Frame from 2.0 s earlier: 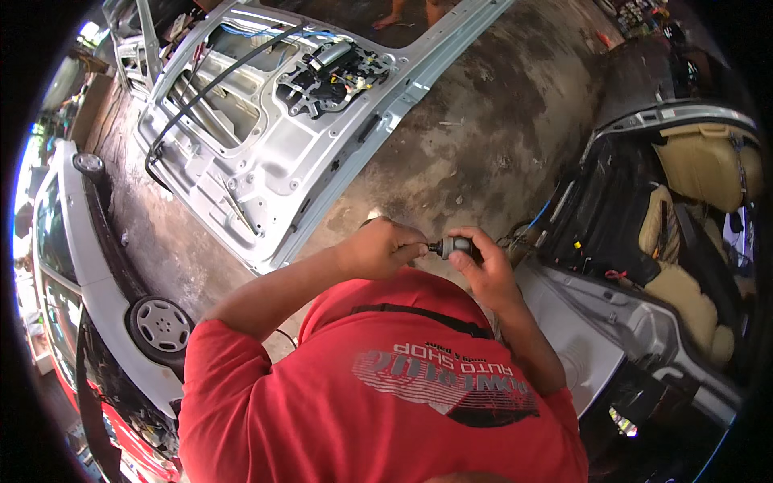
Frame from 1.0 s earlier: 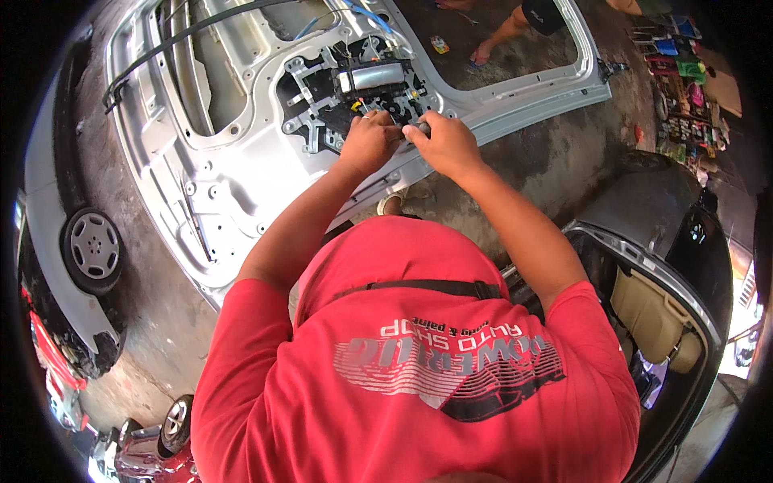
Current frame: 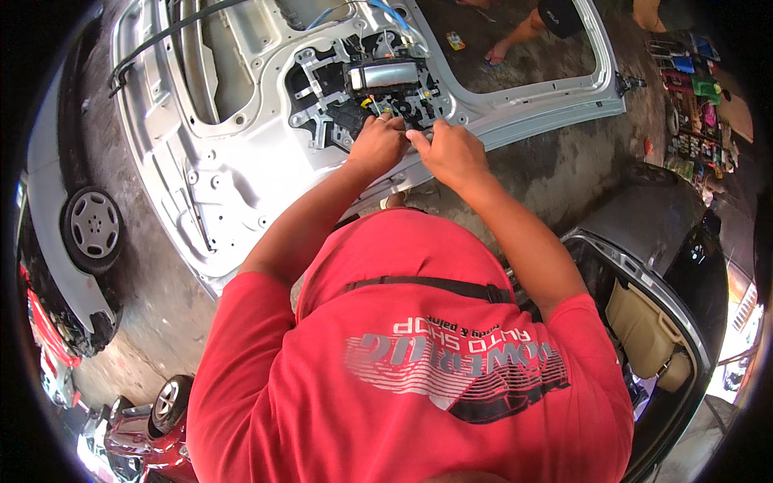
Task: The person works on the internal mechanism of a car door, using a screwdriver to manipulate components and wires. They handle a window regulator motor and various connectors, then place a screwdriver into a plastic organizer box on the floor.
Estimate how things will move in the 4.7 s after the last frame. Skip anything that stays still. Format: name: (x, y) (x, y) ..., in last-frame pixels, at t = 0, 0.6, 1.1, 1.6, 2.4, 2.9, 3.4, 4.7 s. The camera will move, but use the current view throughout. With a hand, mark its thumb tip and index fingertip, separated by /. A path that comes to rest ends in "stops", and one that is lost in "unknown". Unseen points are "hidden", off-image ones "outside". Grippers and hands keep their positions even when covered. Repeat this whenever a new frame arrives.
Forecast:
right hand: (412, 135)/(439, 138) (409, 137)/(436, 136) (406, 144)/(432, 138) (420, 145)/(431, 137) (419, 139)/(432, 131) (420, 147)/(425, 142) (417, 149)/(426, 135) (426, 153)/(425, 135)

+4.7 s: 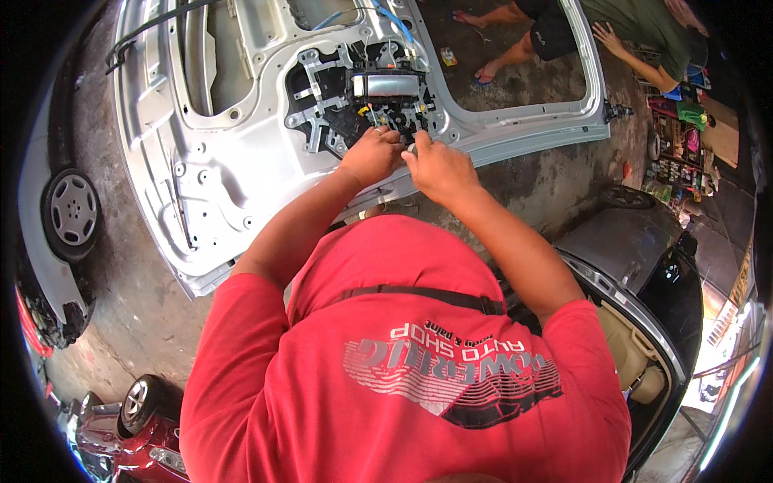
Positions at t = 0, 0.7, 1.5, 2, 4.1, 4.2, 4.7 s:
stubby black and grey screwdriver: (413, 150) (414, 148) (413, 148) (414, 139) (463, 163) (464, 164) (471, 168)
left hand: (398, 163)/(396, 156) (400, 160)/(397, 155) (401, 161)/(398, 154) (401, 158)/(401, 151) (400, 158)/(401, 150) (399, 158)/(400, 150) (382, 150)/(375, 145)
right hand: (419, 166)/(419, 148) (419, 164)/(419, 146) (413, 164)/(416, 148) (400, 163)/(405, 141) (469, 161)/(466, 152) (471, 163)/(467, 154) (478, 168)/(472, 160)

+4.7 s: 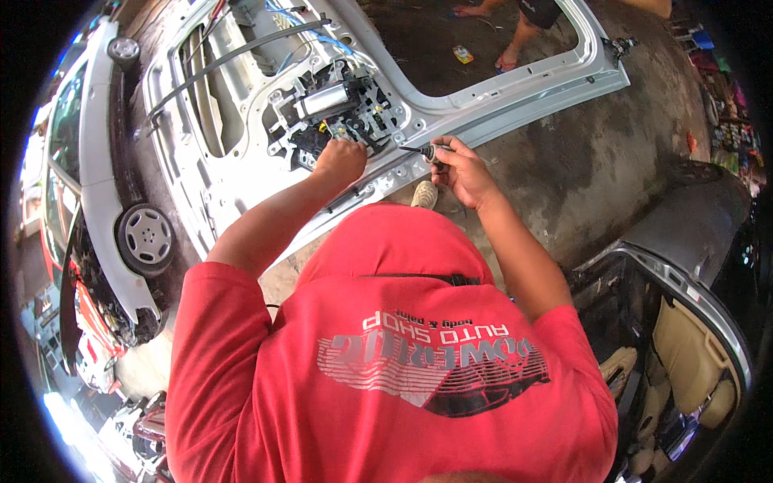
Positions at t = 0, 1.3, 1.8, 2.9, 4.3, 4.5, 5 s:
stubby black and grey screwdriver: (434, 152) (436, 142) (446, 130) (468, 126) (412, 95) (401, 94) (382, 100)
silver door handle with black base: (324, 100) (324, 100) (324, 100) (364, 131) (311, 95) stops
left hand: (358, 157)/(354, 154) (300, 171)/(300, 183) (293, 173)/(274, 164) (355, 153)/(344, 138) (310, 112)/(297, 102) stops
right hand: (439, 150)/(434, 144) (440, 139)/(433, 134) (450, 130)/(446, 124) (473, 124)/(466, 120) (403, 102)/(407, 92) (396, 100)/(397, 86) (377, 101)/(392, 90)

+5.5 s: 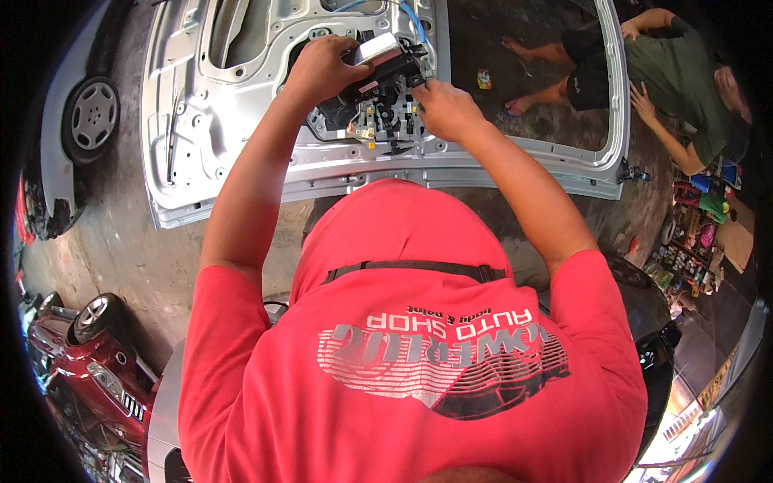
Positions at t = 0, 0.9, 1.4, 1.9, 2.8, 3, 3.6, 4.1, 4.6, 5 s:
stubby black and grey screwdriver: (422, 92) (426, 106) (437, 109) (439, 107) (436, 110) (445, 108) (429, 106) (433, 109) (442, 109) (423, 97)
silver door handle with black base: (379, 56) (378, 57) (376, 61) (376, 63) (373, 63) (374, 58) (406, 35) (388, 28) (384, 33) (374, 27)
left hand: (365, 70)/(354, 49) (367, 69)/(354, 48) (370, 77)/(356, 63) (369, 75)/(360, 63) (370, 74)/(361, 63) (373, 70)/(363, 60) (415, 37)/(390, 31) (402, 8)/(398, 17) (361, 24)/(349, 30) (356, 15)/(344, 19)
right hand: (417, 108)/(421, 92) (424, 108)/(437, 110) (430, 120)/(438, 108) (429, 112)/(437, 106) (430, 116)/(435, 104) (433, 115)/(438, 102) (422, 110)/(433, 98) (427, 113)/(442, 102) (433, 115)/(441, 99) (424, 112)/(423, 98)

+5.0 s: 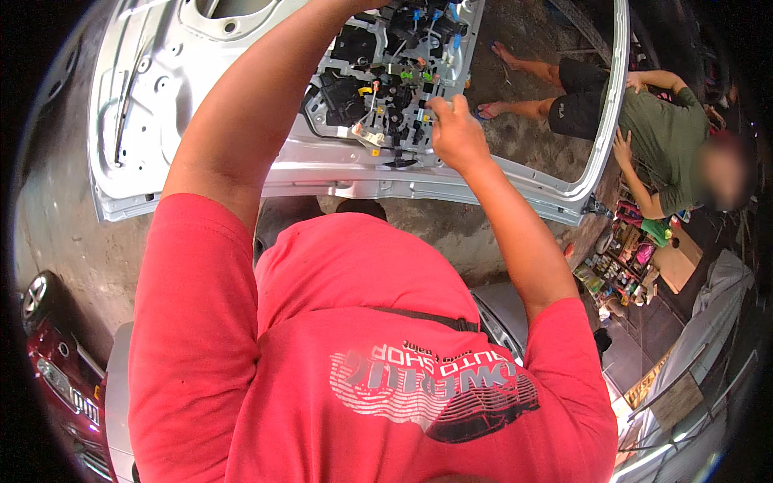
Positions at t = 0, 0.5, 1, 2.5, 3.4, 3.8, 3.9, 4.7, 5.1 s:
stubby black and grey screwdriver: (436, 106) (437, 112) (435, 112) (444, 116) (471, 150) (459, 168) (450, 161) (407, 113) (407, 111)
left hand: outside outside (418, 107)/(422, 92) (424, 119)/(424, 117) (428, 122)/(418, 121) (364, 96)/(356, 104) (279, 92)/(271, 97) (211, 125)/(207, 115) (209, 119)/(204, 108)
right hand: (433, 122)/(437, 107) (429, 128)/(445, 115) (433, 129)/(438, 111) (436, 127)/(448, 111) (467, 145)/(471, 141) (462, 168)/(457, 159) (454, 164)/(448, 152) (405, 119)/(411, 101) (405, 116)/(412, 100)

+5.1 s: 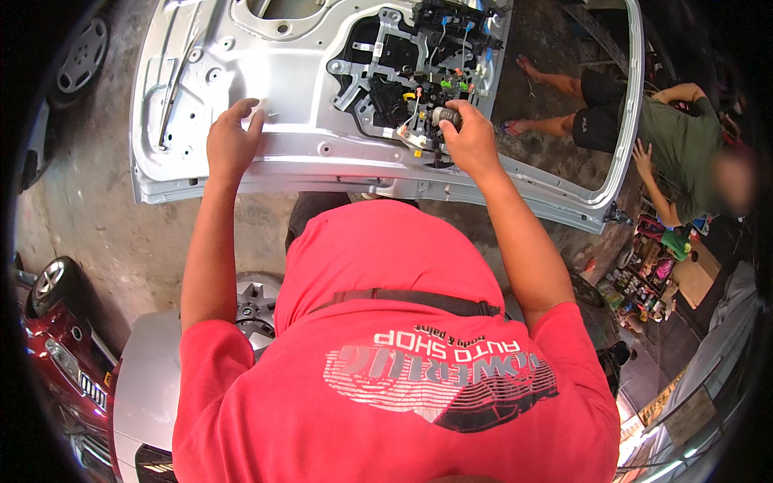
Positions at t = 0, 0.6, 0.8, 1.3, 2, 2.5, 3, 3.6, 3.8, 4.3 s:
left hand: (260, 112)/(254, 102) (264, 110)/(260, 101) (265, 112)/(261, 103) (332, 118)/(332, 106) (366, 151)/(366, 140) stops
right hand: (445, 122)/(450, 108) (433, 112)/(452, 114) (428, 122)/(442, 113) (438, 111)/(449, 114) (448, 107)/(449, 125) (444, 118)/(451, 124) (445, 117)/(452, 120) (442, 129)/(439, 115) (441, 121)/(443, 112) (444, 125)/(438, 108)

